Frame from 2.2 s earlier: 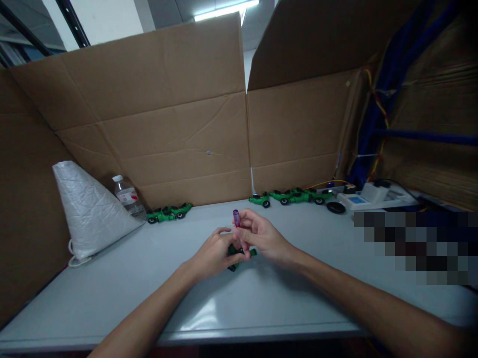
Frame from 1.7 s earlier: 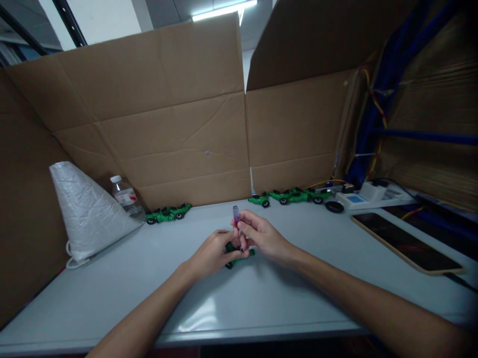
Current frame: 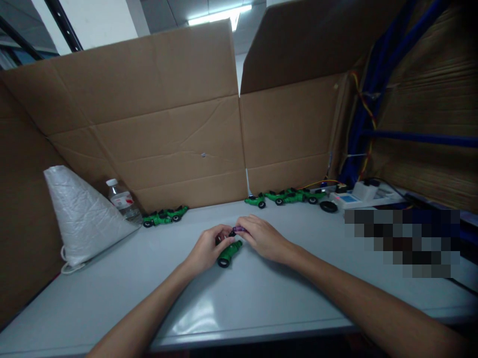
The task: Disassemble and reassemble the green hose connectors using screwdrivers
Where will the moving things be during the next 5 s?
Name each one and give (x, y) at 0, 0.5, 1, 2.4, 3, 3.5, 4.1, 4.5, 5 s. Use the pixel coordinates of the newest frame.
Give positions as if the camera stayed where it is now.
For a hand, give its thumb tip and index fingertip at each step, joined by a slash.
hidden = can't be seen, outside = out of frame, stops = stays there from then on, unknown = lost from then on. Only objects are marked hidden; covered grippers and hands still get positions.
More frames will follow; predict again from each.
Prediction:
green Y-shaped hose connector: (228, 253) (227, 261) (226, 265) stops
purple-handled screwdriver: (238, 230) (243, 218) (249, 210) (243, 226) (246, 224) stops
small black valve knob: hidden (233, 234) (240, 242) stops
black threaded collar: (223, 263) (232, 271) (232, 275) stops
left hand: (237, 239)/(236, 235) (236, 240)/(235, 235) (241, 248)/(242, 242) stops
right hand: (238, 232)/(239, 236) (240, 221)/(241, 226) (245, 212)/(245, 215) (238, 231)/(240, 232) stops

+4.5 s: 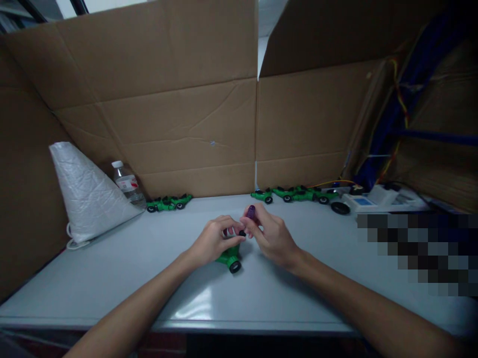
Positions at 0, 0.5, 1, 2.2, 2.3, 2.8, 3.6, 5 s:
green Y-shaped hose connector: (230, 257) (230, 257) (228, 256) (228, 256) (228, 256) (228, 256) (228, 256) (231, 235)
purple-handled screwdriver: (251, 213) (240, 216) (260, 213) (252, 218) (255, 216) (261, 219) (262, 215) (260, 209)
small black valve knob: (242, 234) (242, 235) (236, 216) (236, 217) (233, 215) (233, 222) (251, 216) hidden
left hand: (245, 240)/(245, 234) (245, 241)/(243, 234) (237, 220)/(239, 213) (236, 219)/(238, 219) (234, 217)/(235, 216) (234, 225)/(238, 220) (236, 224)/(235, 225) (238, 244)/(232, 234)
right hand: (245, 220)/(247, 222) (244, 220)/(246, 221) (242, 215)/(247, 222) (245, 222)/(245, 221) (247, 219)/(246, 218) (258, 223)/(258, 222) (256, 219)/(257, 218) (249, 212)/(248, 210)

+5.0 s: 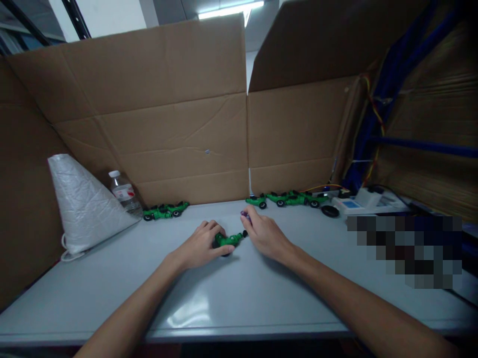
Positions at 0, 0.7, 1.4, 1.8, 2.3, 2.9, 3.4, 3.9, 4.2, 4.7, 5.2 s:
green Y-shaped hose connector: (226, 241) (214, 222) (213, 221) (213, 223) (213, 222) (211, 220) (211, 223) (213, 224) (216, 227) stops
purple-handled screwdriver: (245, 215) (260, 208) (263, 217) (261, 222) (257, 223) stops
red-handled screwdriver: (281, 252) (281, 252) (281, 252) (281, 252) (281, 252) (249, 208) (228, 226) (232, 230) stops
black threaded collar: hidden (224, 228) (222, 216) (223, 218) (224, 218) (218, 218) (217, 225) (223, 229) (227, 234) (226, 235) (224, 229)
left hand: (233, 249)/(227, 240) (228, 233)/(215, 225) (218, 214)/(220, 227) (220, 215)/(218, 229) (220, 216)/(221, 228) (215, 213)/(218, 223) (216, 216)/(221, 224) (223, 220)/(223, 230) (226, 224)/(225, 235) (227, 225)/(225, 238) (222, 219)/(220, 235)
right hand: (244, 218)/(243, 216) (255, 206)/(254, 209) (257, 215)/(260, 215) (257, 221)/(261, 219) (267, 228)/(269, 227) (252, 213)/(253, 214) (235, 230)/(233, 230) (233, 232)/(236, 233) (226, 241)/(235, 234) (229, 238)/(240, 236) (230, 232)/(241, 234)

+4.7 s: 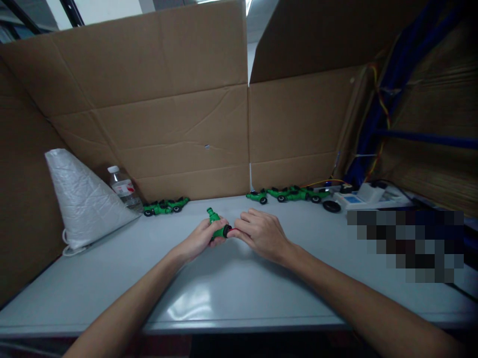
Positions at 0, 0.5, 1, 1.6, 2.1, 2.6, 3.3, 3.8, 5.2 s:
red-handled screwdriver: (234, 230) (231, 228) (231, 219) (231, 217) (231, 226) (233, 234) (235, 239) (232, 245) hidden
black threaded collar: (227, 231) (224, 225) (222, 216) (222, 215) (224, 228) (228, 235) (230, 240) (227, 245) (221, 220)
left hand: (227, 221)/(225, 233) (222, 215)/(221, 230) (218, 208)/(221, 222) (219, 209)/(222, 221) (226, 219)/(218, 231) (230, 226)/(222, 235) (232, 229)/(225, 240) (232, 234)/(221, 243) (219, 211)/(217, 225)
right hand: (229, 234)/(240, 232) (231, 228)/(242, 230) (236, 225)/(234, 224) (238, 223)/(234, 221) (240, 229)/(236, 232) (234, 237)/(241, 236) (235, 243)/(242, 240) (233, 251)/(240, 248) (245, 222)/(257, 227)

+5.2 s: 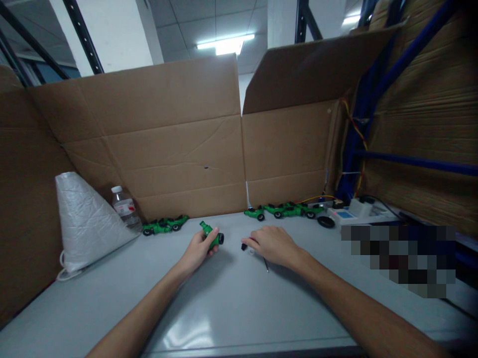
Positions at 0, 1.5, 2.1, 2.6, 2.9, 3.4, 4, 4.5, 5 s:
green Y-shaped hose connector: (211, 236) (220, 240) (219, 238) (219, 237) (219, 237) (219, 237) (210, 232) (214, 235) (215, 238)
red-handled screwdriver: hidden (239, 250) (239, 246) (238, 245) (239, 245) (240, 245) (237, 253) (236, 243) (232, 237)
black threaded collar: (221, 239) (231, 242) (231, 240) (230, 242) (228, 242) (231, 240) (236, 251) (239, 263) (239, 263)
left hand: (219, 229)/(217, 243) (225, 237)/(227, 248) (224, 236)/(226, 247) (223, 234)/(225, 245) (222, 233)/(223, 247) (224, 235)/(227, 243) (212, 223)/(214, 236) (217, 226)/(218, 241) (217, 228)/(221, 242)
right hand: (245, 240)/(256, 245) (233, 250)/(227, 240) (231, 248)/(232, 242) (235, 249)/(228, 240) (239, 247)/(225, 240) (232, 246)/(230, 240) (233, 256)/(235, 252) (235, 245)/(237, 244) (235, 240)/(234, 245)

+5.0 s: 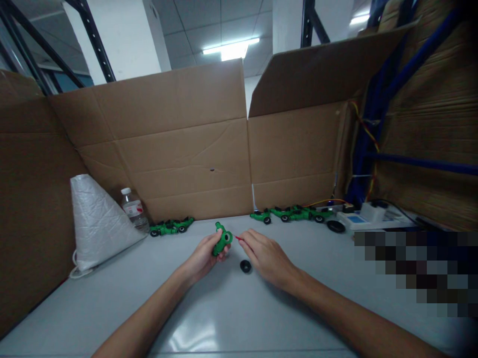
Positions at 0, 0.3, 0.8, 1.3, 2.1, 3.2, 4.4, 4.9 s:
green Y-shaped hose connector: (222, 240) (223, 239) (226, 238) (221, 240) (226, 248) (217, 237) (220, 237) (229, 246)
red-handled screwdriver: (239, 239) (239, 242) (243, 240) (237, 243) hidden hidden hidden (249, 241)
left hand: (224, 230)/(228, 244) (225, 232)/(228, 243) (233, 238)/(232, 243) (225, 232)/(227, 241) (236, 241)/(231, 257) (225, 229)/(225, 241) (227, 236)/(224, 234) (236, 250)/(234, 242)
right hand: (242, 242)/(241, 247) (242, 246)/(242, 250) (246, 245)/(244, 249) (241, 248)/(241, 253) (235, 258)/(242, 263) (249, 242)/(257, 248) (260, 241)/(264, 239) (249, 241)/(249, 238)

